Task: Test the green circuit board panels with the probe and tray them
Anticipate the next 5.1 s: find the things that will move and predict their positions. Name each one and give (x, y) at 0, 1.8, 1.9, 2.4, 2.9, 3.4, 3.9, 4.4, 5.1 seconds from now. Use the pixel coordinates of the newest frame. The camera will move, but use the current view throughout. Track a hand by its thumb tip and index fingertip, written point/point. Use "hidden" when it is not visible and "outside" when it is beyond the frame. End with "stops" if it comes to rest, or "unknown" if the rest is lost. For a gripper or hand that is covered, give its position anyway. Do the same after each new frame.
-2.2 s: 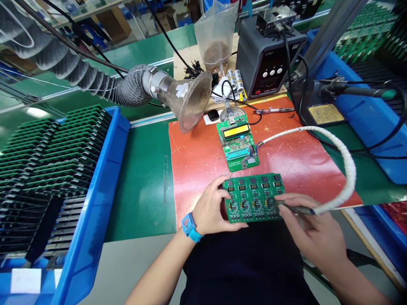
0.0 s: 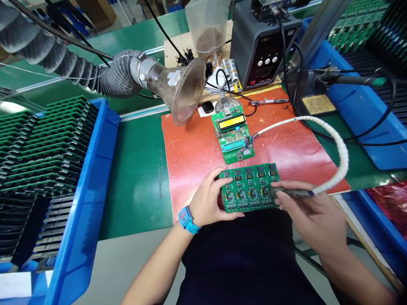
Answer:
test probe with white wrapped cable: (297, 193) (281, 196) (281, 196) (281, 197) (280, 197) (281, 198) (283, 196) (270, 198) (266, 197)
right hand: (278, 193)/(277, 186) (265, 197)/(265, 192) (265, 198)/(264, 192) (264, 198)/(264, 193) (265, 197)/(263, 193) (265, 198)/(264, 194) (267, 198)/(266, 191) (254, 199)/(254, 194) (252, 194)/(251, 192)

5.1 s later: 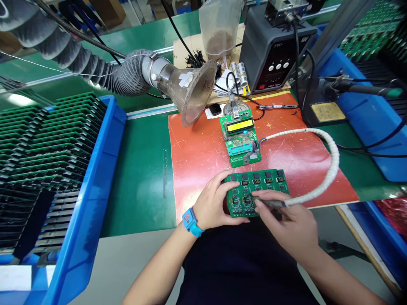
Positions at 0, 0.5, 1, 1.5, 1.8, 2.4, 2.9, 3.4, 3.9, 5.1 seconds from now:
test probe with white wrapped cable: (275, 203) (275, 203) (275, 203) (275, 203) (275, 203) (276, 203) (277, 205) (263, 206) (264, 209) (260, 207)
left hand: (250, 224)/(242, 183) (249, 224)/(240, 199) (249, 224)/(244, 196) (249, 224)/(241, 193) (250, 224)/(231, 199) (250, 226)/(239, 187) (250, 227)/(237, 171) stops
right hand: (260, 200)/(259, 198) (261, 202)/(260, 199) (259, 201)/(259, 198) (260, 202)/(259, 199) (259, 201)/(260, 199) (261, 202)/(259, 199) (260, 205)/(260, 200) (249, 204)/(247, 200) stops

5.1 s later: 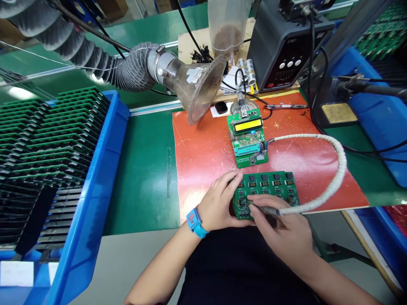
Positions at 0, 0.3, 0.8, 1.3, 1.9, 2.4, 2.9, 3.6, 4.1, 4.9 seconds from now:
test probe with white wrapped cable: (269, 211) (269, 210) (268, 210) (269, 210) (269, 210) (272, 207) (339, 197) (320, 202) stops
green circuit board panel: (265, 196) (265, 196) (265, 195) (265, 195) (265, 196) (266, 196) (225, 178) (198, 170) stops
left hand: (254, 222)/(246, 173) (253, 222)/(245, 173) (254, 223)/(244, 173) (255, 226)/(244, 174) (254, 223)/(244, 173) (257, 227)/(245, 173) (217, 212)/(193, 162) (245, 227)/(247, 191) (247, 226)/(244, 191) (247, 229)/(240, 202)
right hand: (256, 207)/(254, 206) (255, 206)/(254, 204) (256, 205)/(254, 205) (255, 205)/(254, 205) (256, 205)/(254, 205) (257, 207)/(255, 203) (318, 196)/(314, 189) (301, 201)/(300, 194) stops

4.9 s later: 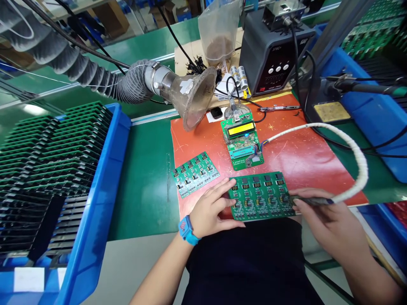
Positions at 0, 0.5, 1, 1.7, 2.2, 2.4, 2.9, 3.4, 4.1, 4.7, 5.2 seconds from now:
test probe with white wrapped cable: (316, 202) (316, 202) (315, 201) (316, 201) (326, 201) (310, 201) (301, 203) stops
left hand: (244, 231)/(237, 204) (245, 230)/(241, 199) (246, 228)/(245, 201) (245, 229)/(245, 200) (244, 225)/(245, 200) (244, 225)/(246, 200) (245, 226)/(246, 201) (245, 224)/(245, 200) (260, 224)/(258, 198) (258, 228)/(252, 195) (255, 227)/(255, 196)
right hand: (296, 201)/(297, 196) (297, 202)/(296, 197) (296, 202)/(297, 196) (297, 201)/(296, 196) (304, 201)/(304, 195) (294, 202)/(293, 197) (285, 203)/(283, 197) stops

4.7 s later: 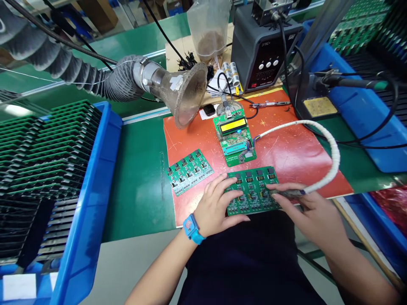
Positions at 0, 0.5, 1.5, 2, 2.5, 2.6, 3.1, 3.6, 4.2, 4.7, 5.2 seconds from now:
test probe with white wrapped cable: (291, 194) (291, 194) (293, 194) (283, 197) (278, 197) stops
right hand: (276, 194)/(274, 190) (276, 195)/(273, 191) (277, 195)/(275, 189) (268, 197)/(267, 193) (263, 195)/(262, 193) stops

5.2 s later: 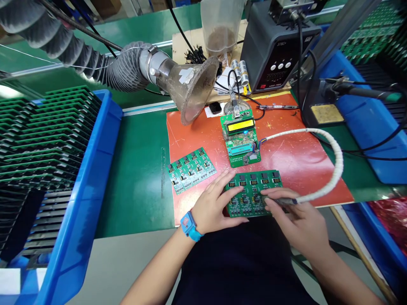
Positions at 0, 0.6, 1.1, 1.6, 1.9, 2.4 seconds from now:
test probe with white wrapped cable: (284, 201) (287, 201) (274, 203) (268, 203) stops
right hand: (268, 201)/(267, 198) (271, 200)/(269, 195) (259, 202)/(257, 199) stops

